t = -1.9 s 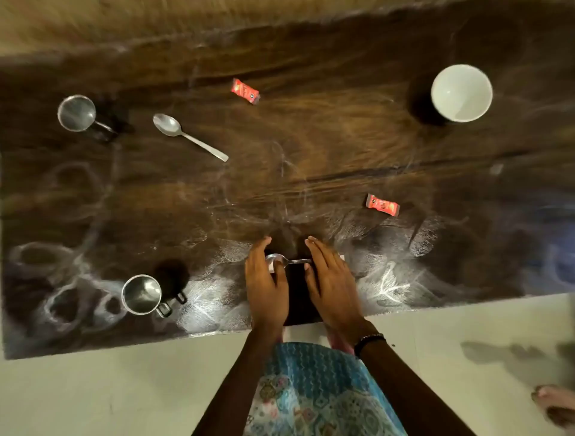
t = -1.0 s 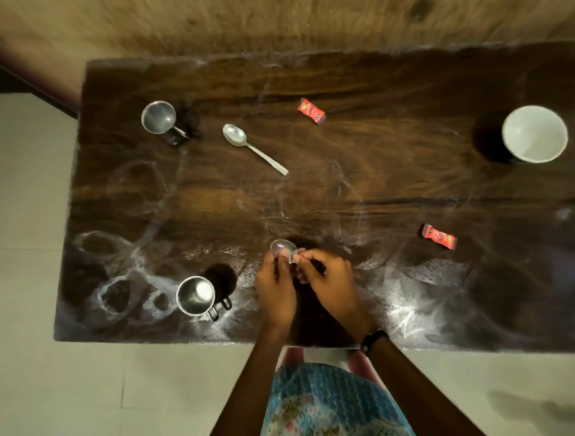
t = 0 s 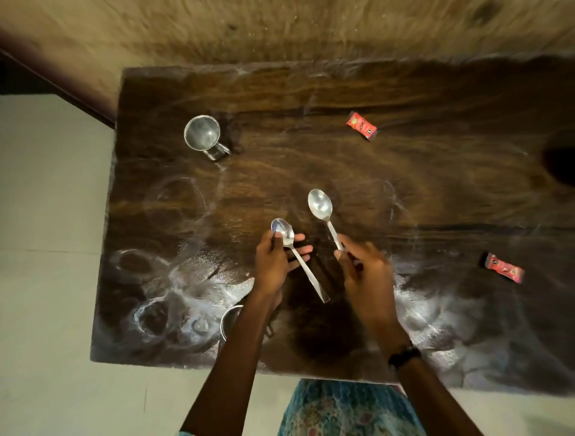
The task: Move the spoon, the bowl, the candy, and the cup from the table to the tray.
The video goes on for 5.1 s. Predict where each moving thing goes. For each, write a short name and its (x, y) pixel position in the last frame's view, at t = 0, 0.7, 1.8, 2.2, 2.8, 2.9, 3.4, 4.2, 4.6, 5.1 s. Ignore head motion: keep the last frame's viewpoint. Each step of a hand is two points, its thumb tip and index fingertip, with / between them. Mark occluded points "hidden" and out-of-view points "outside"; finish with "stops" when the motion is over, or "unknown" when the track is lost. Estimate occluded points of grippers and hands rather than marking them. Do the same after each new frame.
steel spoon: (297, 256) (485, 285) outside outside outside outside outside stops
steel spoon: (330, 225) (490, 286) outside outside outside outside outside stops
left hand: (280, 229)/(291, 227) (476, 254)/(488, 253) outside outside outside outside outside outside outside outside
right hand: (341, 253)/(337, 233) (504, 324)/(496, 295) outside outside outside outside outside outside outside outside

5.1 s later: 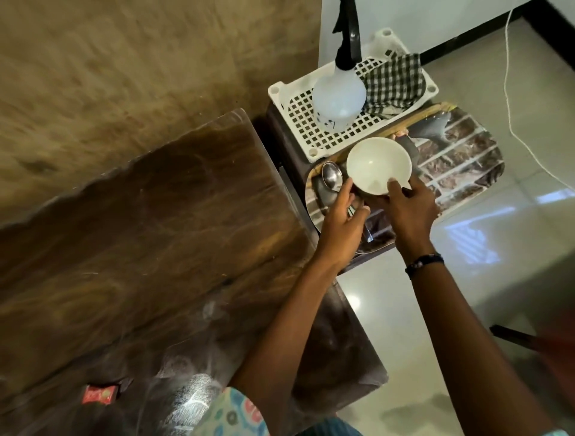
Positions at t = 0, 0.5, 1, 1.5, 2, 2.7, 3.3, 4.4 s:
red wrapped candy: (101, 394) (101, 394) (101, 394) (90, 400) (20, 402) (32, 374) (160, 329) (413, 204)
red wrapped candy: outside outside outside outside outside outside (152, 329) (379, 213)
left hand: (366, 203)/(351, 172) (242, 291)/(232, 263) outside outside outside (0, 371)/outside (159, 327)/(145, 328) (375, 221)/(370, 211)
right hand: (390, 179)/(398, 169) (266, 273)/(274, 240) outside/(83, 416) (82, 413)/(86, 399) (9, 398)/(22, 394) (15, 383)/(28, 373) (152, 337)/(149, 324) (432, 204)/(430, 195)

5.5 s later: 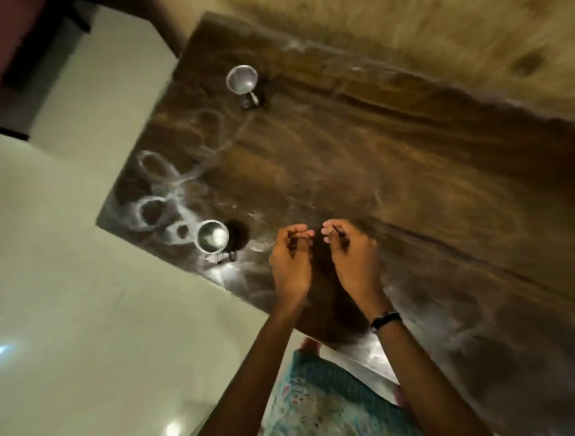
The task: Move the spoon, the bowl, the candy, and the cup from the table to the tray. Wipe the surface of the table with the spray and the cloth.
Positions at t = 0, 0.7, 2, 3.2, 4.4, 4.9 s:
steel cup with handle: (212, 237) (211, 232) (354, 226) outside outside outside
steel cup with handle: (243, 82) (243, 82) (416, 238) outside outside outside
left hand: (302, 238)/(307, 227) (206, 235)/(207, 235) (355, 235)/(362, 242) outside outside outside
right hand: (333, 230)/(324, 224) (242, 211)/(234, 209) (410, 263)/(406, 262) outside outside outside

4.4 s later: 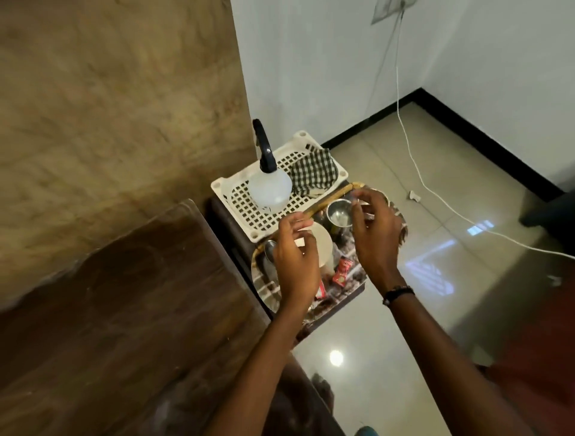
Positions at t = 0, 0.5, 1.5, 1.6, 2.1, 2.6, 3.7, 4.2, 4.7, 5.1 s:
white spray bottle with black nozzle: (270, 183) (272, 174) (216, 223) (185, 263) outside hidden hidden outside outside outside
checkered cloth: (313, 171) (304, 175) (266, 200) (244, 241) outside hidden hidden outside outside outside
left hand: (309, 232)/(305, 213) (290, 167)/(256, 138) (218, 179)/(201, 170) (174, 219)/(162, 208) unknown
right hand: (358, 201)/(355, 193) (310, 164)/(300, 148) (259, 194)/(262, 183) (236, 234)/(237, 217) outside unknown

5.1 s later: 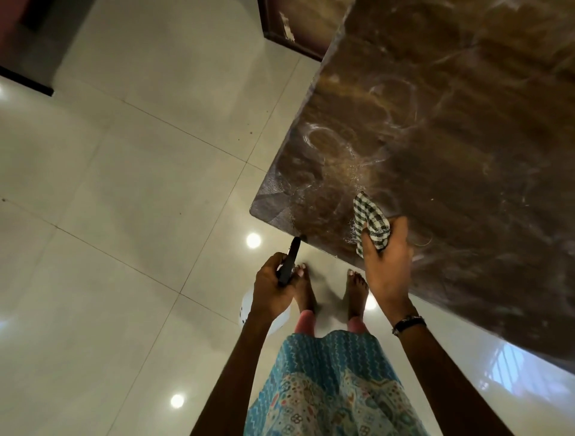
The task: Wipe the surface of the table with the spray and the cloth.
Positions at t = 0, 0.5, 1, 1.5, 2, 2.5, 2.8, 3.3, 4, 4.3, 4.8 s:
white spray bottle with black nozzle: (271, 295) (254, 278) (231, 277) (233, 267) (254, 253) (272, 251) (266, 243) (249, 228) (263, 207) (269, 199) (298, 182)
checkered cloth: (370, 223) (325, 223) (316, 220) (309, 220) (318, 222) (359, 205) (363, 200) (308, 189) (324, 188) (319, 127) (388, 146)
left hand: (301, 269)/(294, 267) (279, 244)/(272, 241) (258, 242)/(252, 240) (263, 236)/(257, 232) (291, 230)/(288, 221) (315, 218)/(304, 215) (304, 208)/(297, 207) (288, 195)/(283, 189) (307, 165)/(298, 161) (310, 159)/(303, 158) (343, 150)/(339, 148)
right hand: (363, 231)/(378, 222) (299, 246)/(312, 208) (301, 239)/(298, 208) (295, 242)/(291, 211) (301, 242)/(299, 214) (339, 220)/(349, 190) (342, 213)/(357, 181) (295, 211)/(289, 183) (315, 213)/(306, 187) (300, 151)/(299, 125) (371, 166)/(372, 134)

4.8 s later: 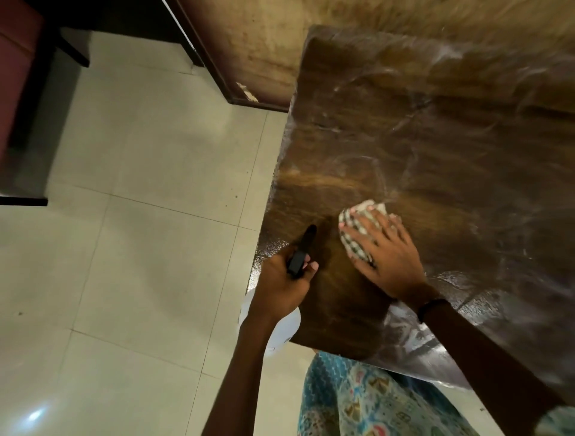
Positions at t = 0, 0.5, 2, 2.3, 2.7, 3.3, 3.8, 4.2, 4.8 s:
white spray bottle with black nozzle: (276, 307) (277, 299) (264, 263) (266, 242) (256, 224) (259, 208) (273, 184) (290, 167) (285, 135)
checkered cloth: (364, 229) (372, 217) (342, 222) (363, 170) (362, 169) (312, 163) (302, 126) (387, 118) (346, 36)
left hand: (316, 260)/(311, 256) (312, 247)/(303, 249) (303, 211)/(297, 211) (300, 183)/(293, 188) (291, 167)/(283, 172) (303, 153)/(295, 154) (317, 130)/(309, 132) (333, 114)/(324, 122) (327, 85)/(320, 89)
right hand: (352, 253)/(345, 219) (354, 239)/(353, 207) (334, 251)/(322, 220) (340, 187)/(348, 157) (340, 187)/(349, 158) (299, 190)/(291, 162) (292, 156)/(290, 132) (370, 139)/(373, 110) (326, 54)/(330, 27)

